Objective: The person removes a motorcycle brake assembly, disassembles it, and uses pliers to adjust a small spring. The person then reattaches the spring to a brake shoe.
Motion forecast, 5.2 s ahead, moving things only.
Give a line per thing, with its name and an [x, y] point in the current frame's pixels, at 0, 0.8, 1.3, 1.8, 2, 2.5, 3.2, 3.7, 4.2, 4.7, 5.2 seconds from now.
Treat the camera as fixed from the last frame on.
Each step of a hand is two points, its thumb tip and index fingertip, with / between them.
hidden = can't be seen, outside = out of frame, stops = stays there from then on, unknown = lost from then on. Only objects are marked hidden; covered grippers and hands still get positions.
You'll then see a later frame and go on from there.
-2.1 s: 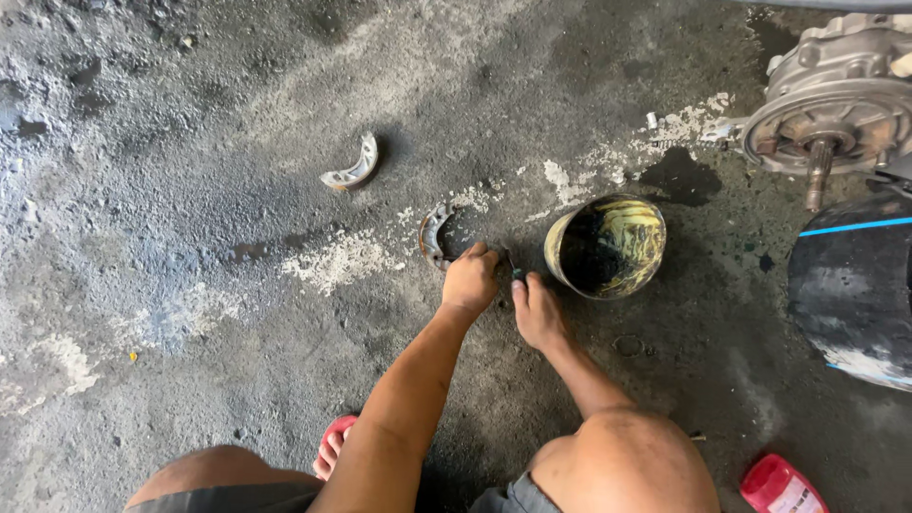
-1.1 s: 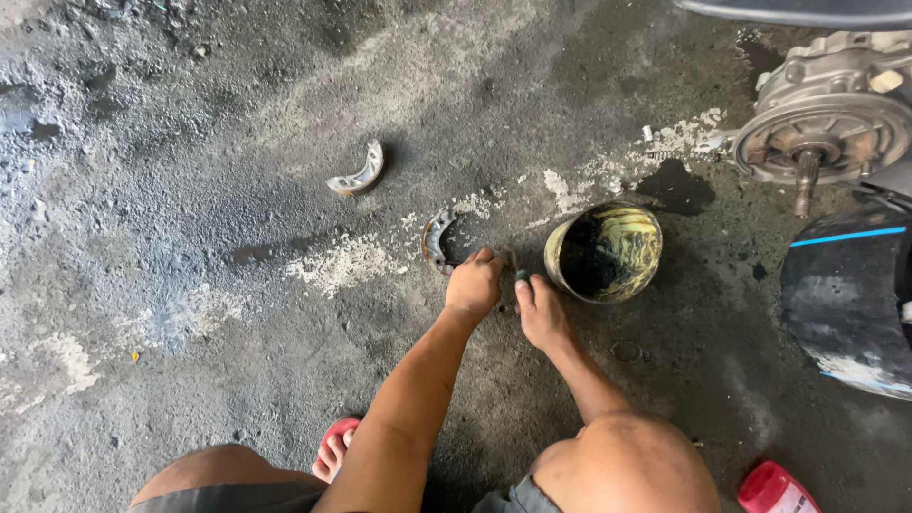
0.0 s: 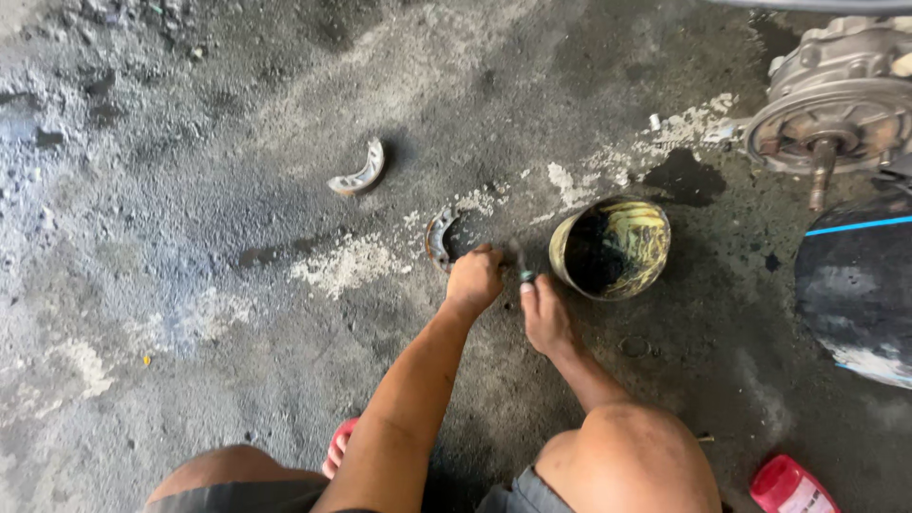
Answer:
green-handled pliers: [526, 274] [526, 273] [538, 307] stops
curved metal brake shoe: [436, 237] [436, 237] [436, 237] [436, 237] [436, 237] [440, 236] [486, 145] [514, 139] [497, 138] [496, 147] [499, 155]
small hooked brake spring: [507, 259] [510, 257] [538, 221] [582, 142] [566, 112] [545, 164] [573, 146] [573, 118] [549, 119] [552, 114] [559, 112]
left hand: [496, 267]/[499, 263] [498, 265]/[500, 262] [530, 225]/[535, 217] [562, 147]/[572, 114] [483, 112]/[493, 90] [438, 203]/[410, 213] [492, 154]/[491, 128] [520, 156]/[518, 137] [516, 160]/[505, 96] [509, 125]/[517, 78] [511, 112]/[539, 83]
right hand: [529, 282]/[529, 288] [525, 276]/[529, 284] [552, 304]/[550, 296] [586, 147]/[583, 149] [566, 127]/[565, 130] [546, 174]/[543, 175] [561, 160]/[568, 153] [575, 135]/[584, 108] [558, 138]/[557, 113] [559, 140]/[562, 116] [558, 137]/[573, 93]

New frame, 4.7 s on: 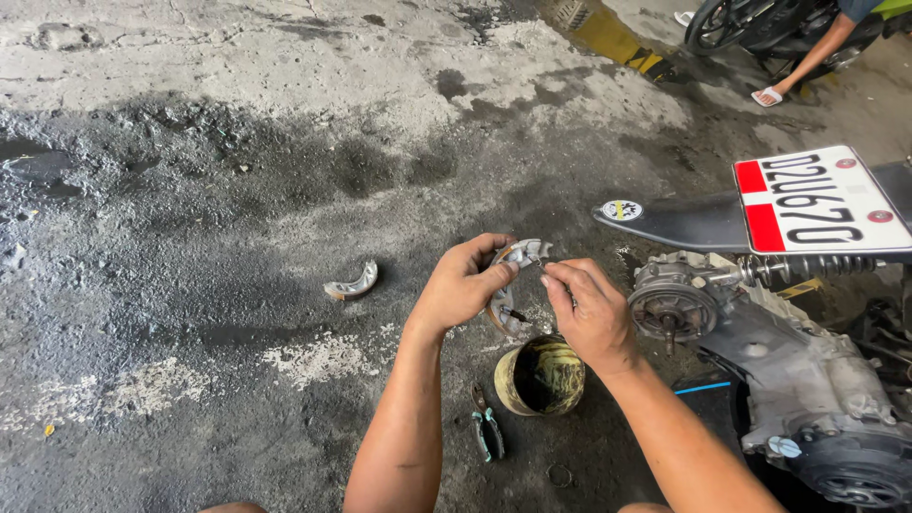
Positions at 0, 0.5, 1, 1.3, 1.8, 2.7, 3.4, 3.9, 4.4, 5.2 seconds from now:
curved metal brake shoe: [506, 278] [508, 282] [514, 279] [522, 270] [527, 286] [510, 255] [509, 259] [508, 275] [513, 287] [522, 293]
small hooked brake spring: [544, 265] [547, 265] [548, 269] [550, 268] [554, 267] [577, 275] [577, 272] [568, 270] [570, 269] [569, 277]
left hand: [513, 268]/[516, 246] [517, 261]/[528, 252] [526, 264]/[526, 244] [520, 253]/[521, 246] [524, 250]/[537, 255] [523, 252]/[522, 227] [522, 257]/[527, 227] [498, 241]/[530, 236] [494, 240]/[538, 239] [504, 246]/[554, 252]
right hand: [545, 280]/[551, 266] [543, 279]/[557, 257] [547, 278]/[550, 252] [543, 278]/[540, 256] [555, 276]/[561, 262] [577, 283]/[588, 254] [574, 280]/[571, 258] [585, 266]/[581, 258] [580, 278]/[575, 253] [577, 293]/[576, 273]

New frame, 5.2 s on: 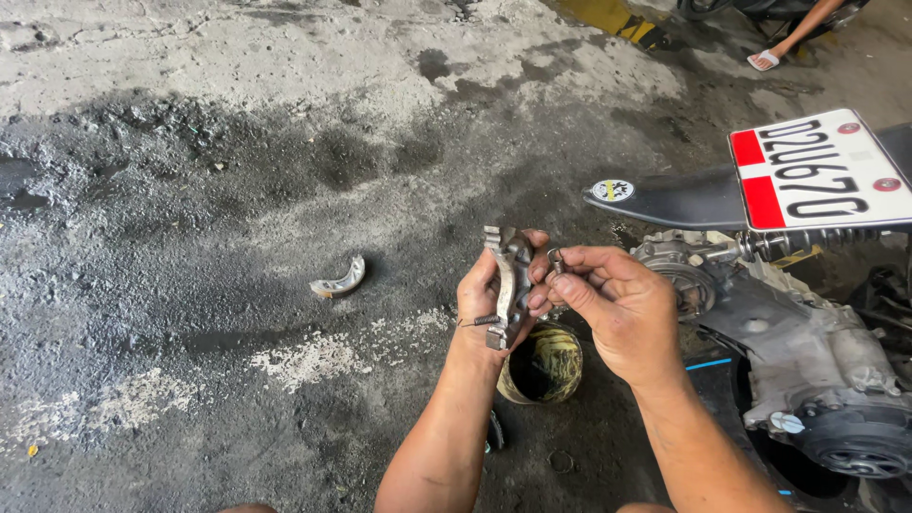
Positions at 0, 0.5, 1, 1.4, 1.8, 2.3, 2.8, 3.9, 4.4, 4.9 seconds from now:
curved metal brake shoe: [507, 285] [543, 283] [547, 267] [540, 270] [514, 260] [446, 326] [448, 335] hidden hidden hidden
small hooked brake spring: [556, 265] [571, 266] [579, 261] [572, 258] [576, 252] [569, 263] hidden hidden hidden hidden
left hand: [487, 235]/[540, 239] [533, 235]/[560, 220] [555, 250]/[568, 236] [560, 256]/[554, 232] [523, 254]/[515, 234] [457, 327]/[452, 317] [516, 327]/[520, 326] outside unknown
right hand: [564, 282]/[563, 260] [575, 277]/[588, 263] [584, 272]/[588, 259] [580, 269]/[585, 253] [580, 266]/[586, 252] [568, 273]/[570, 260] [523, 328]/[523, 324] unknown

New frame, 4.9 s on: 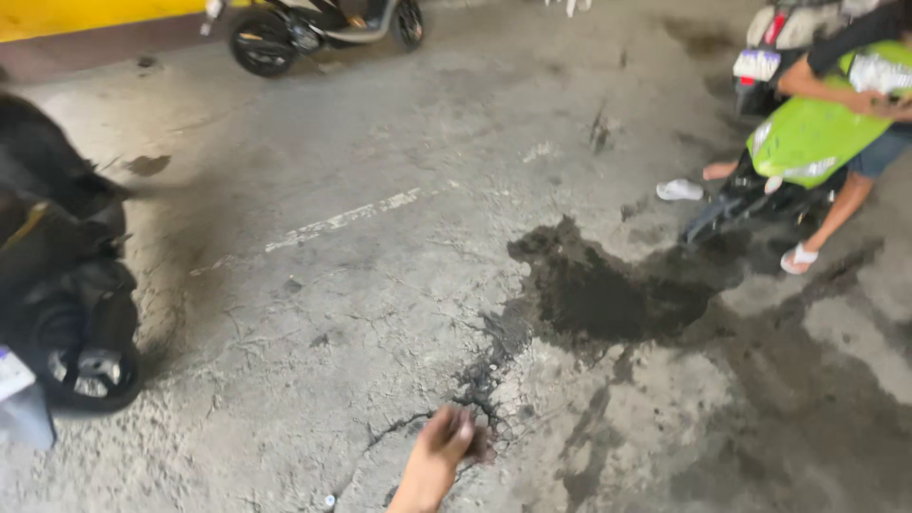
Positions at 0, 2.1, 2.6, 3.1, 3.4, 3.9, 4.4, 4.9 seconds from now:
left hand: [467, 431]/[472, 422] [483, 9]/[484, 12] outside outside outside outside outside outside

